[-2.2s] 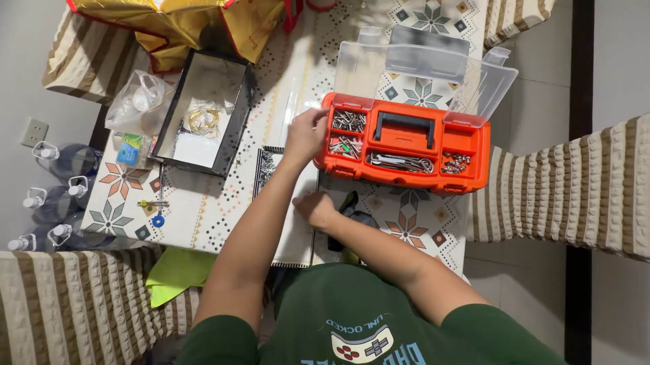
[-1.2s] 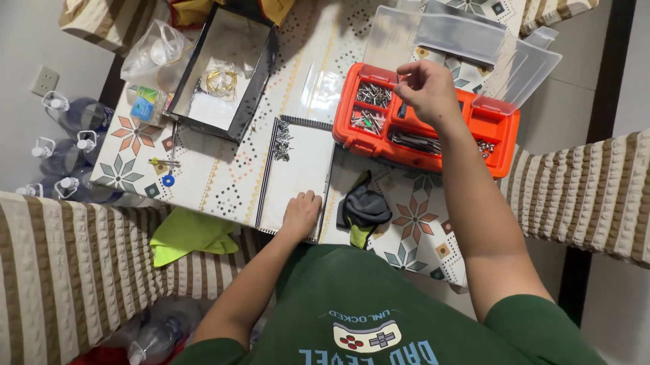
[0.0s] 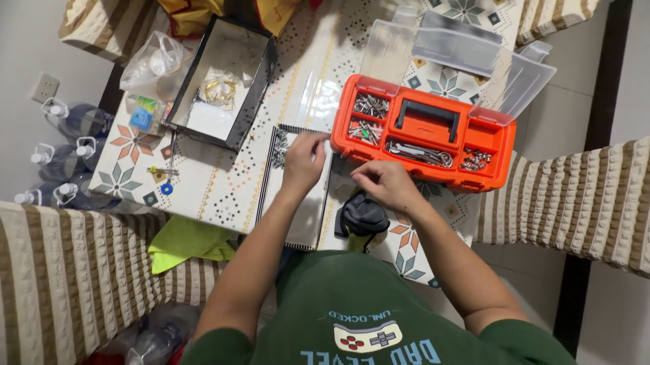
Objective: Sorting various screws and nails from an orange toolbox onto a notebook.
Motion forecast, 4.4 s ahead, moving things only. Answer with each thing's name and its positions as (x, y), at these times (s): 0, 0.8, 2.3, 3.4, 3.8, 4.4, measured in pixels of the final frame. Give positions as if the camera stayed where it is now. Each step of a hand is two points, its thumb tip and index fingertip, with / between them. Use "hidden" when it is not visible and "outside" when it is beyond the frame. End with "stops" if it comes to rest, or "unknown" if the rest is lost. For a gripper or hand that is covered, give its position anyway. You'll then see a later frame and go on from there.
left hand: (321, 144)/(325, 136) (325, 196)/(328, 186) (292, 204)/(290, 181) (292, 165)/(285, 136) (294, 161)/(292, 139) (295, 159)/(289, 137)
right hand: (355, 182)/(355, 178) (347, 218)/(346, 214) (296, 176)/(295, 153) (296, 150)/(288, 130) (300, 155)/(299, 143) (302, 152)/(300, 133)

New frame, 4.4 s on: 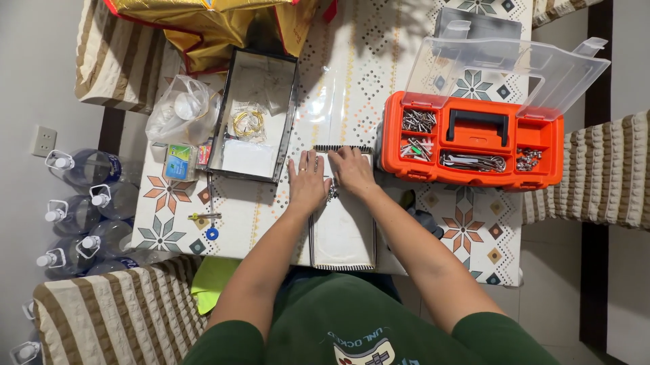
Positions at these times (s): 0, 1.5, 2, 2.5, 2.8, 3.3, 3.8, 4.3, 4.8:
small metal screw: hidden (368, 182) (415, 191) (541, 136) (524, 129) stops
left hand: (329, 179)/(320, 156) (344, 174)/(345, 166) (409, 196)/(409, 188) (475, 212)/(477, 203) (403, 211)/(403, 203) (332, 204)/(328, 193) (331, 192)/(329, 190) (328, 191)/(324, 187) (324, 189)/(320, 185)
right hand: (336, 171)/(331, 152) (377, 182)/(370, 174) (426, 197)/(419, 186) (543, 134)/(541, 132) (547, 124)/(538, 118) (376, 211)/(374, 204) (341, 190)/(341, 185) (346, 172)/(350, 172) (338, 187)/(337, 182)

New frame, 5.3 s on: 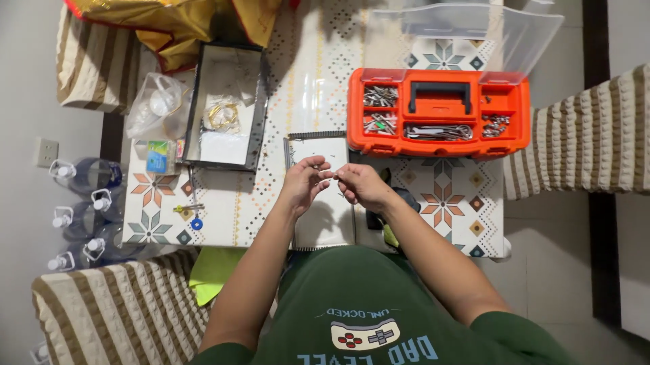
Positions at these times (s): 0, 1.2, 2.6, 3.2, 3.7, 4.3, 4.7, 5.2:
pinch of small metal screws: (334, 176) (493, 102) stops
thin silver screw: hidden hidden hidden (313, 173) (330, 166) (390, 164) (420, 170) (436, 183)
left hand: (316, 172)/(322, 161) (449, 111)/(452, 100) (302, 192)/(297, 191) (292, 178)/(296, 170) (321, 171)/(321, 166) (383, 190)/(375, 185) (399, 201)/(398, 204) (412, 184)/(413, 188)
right hand: (341, 170)/(339, 180) (516, 99)/(507, 96) (309, 179)/(302, 176) (321, 171)/(320, 172) (339, 172)/(334, 163) (394, 167)/(394, 163) (428, 173)/(428, 170) (438, 198)/(439, 186)

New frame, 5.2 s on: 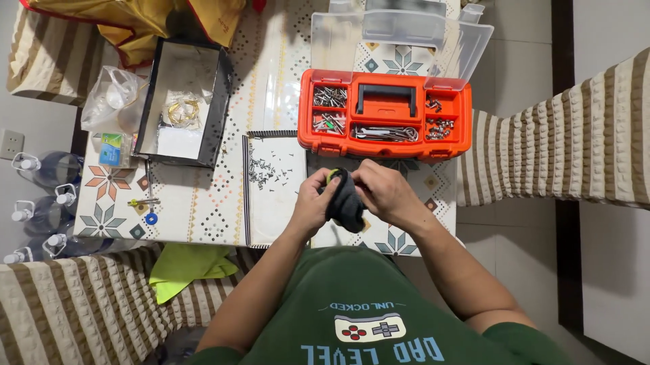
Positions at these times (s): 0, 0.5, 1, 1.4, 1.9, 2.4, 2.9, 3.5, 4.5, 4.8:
dark gray and lime cloth: (344, 200) (360, 200) (344, 200) (331, 206) stops
thin silver screw: (351, 176) (394, 132) (425, 99) hidden hidden hidden hidden hidden hidden hidden
few short silver screws: hidden hidden hidden hidden hidden hidden (261, 160) (281, 168) (365, 126) (434, 96)
left hand: (338, 179)/(341, 183) (357, 187)/(359, 185) (345, 200)/(341, 197) (318, 202)/(314, 196) (238, 175)/(236, 167) (241, 169)/(236, 167) (244, 171)/(240, 168) (241, 169)/(244, 167) (251, 177)/(252, 177) (257, 177)/(255, 175)
right hand: (354, 192)/(354, 179) (376, 183)/(378, 177) (434, 100)/(432, 90) (426, 91)/(420, 89) (265, 177)/(264, 172) (246, 166)/(241, 160) (262, 161)/(259, 158) (287, 151)/(269, 159) (373, 124)/(365, 123) (442, 88)/(435, 90)

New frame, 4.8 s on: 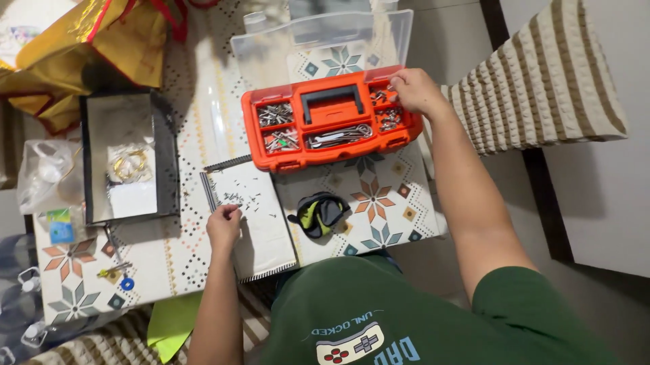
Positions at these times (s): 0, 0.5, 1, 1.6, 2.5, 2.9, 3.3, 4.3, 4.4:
small bunch of silver screws: hidden (248, 194) (235, 201) (255, 218) (266, 204) (269, 206) hidden hidden hidden
left hand: (237, 209)/(234, 208) (242, 201)/(228, 188) (213, 212)/(198, 198) (215, 187)/(211, 175) (221, 179)/(221, 175) (272, 200)/(270, 197) (314, 197)/(323, 196) (235, 223)/(227, 216) (234, 218)/(227, 213)
right hand: (395, 78)/(389, 82) (299, 164)/(292, 153) (235, 204)/(236, 200) (256, 220)/(257, 217) (265, 198)/(264, 193) (271, 214)/(268, 199) (326, 187)/(327, 184) (277, 220)/(275, 216) (264, 231)/(263, 227)

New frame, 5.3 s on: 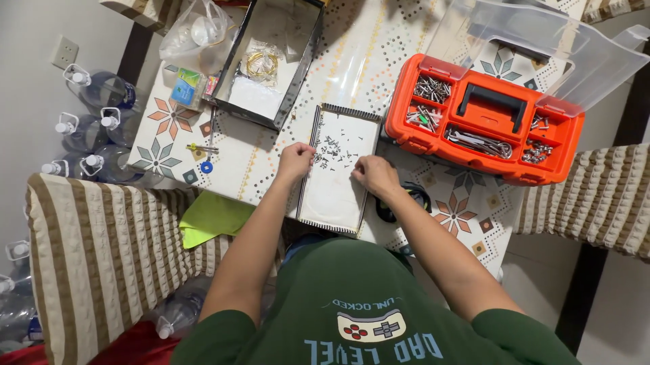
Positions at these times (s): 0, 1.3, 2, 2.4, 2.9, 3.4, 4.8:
small bunch of silver screws: hidden (405, 161) (554, 133) (550, 126) stops
left hand: (311, 153)/(315, 152) (400, 159)/(397, 166) (535, 138)/(535, 130) (527, 123)/(528, 116) (345, 156)/(343, 150) (319, 166)/(322, 155) (334, 155)/(336, 148)
right hand: (354, 173)/(358, 169) (405, 165)/(403, 162) (556, 131)/(559, 129) (556, 126)/(548, 125) (565, 126)/(561, 127) (379, 181)/(379, 178) (365, 147)/(360, 146)

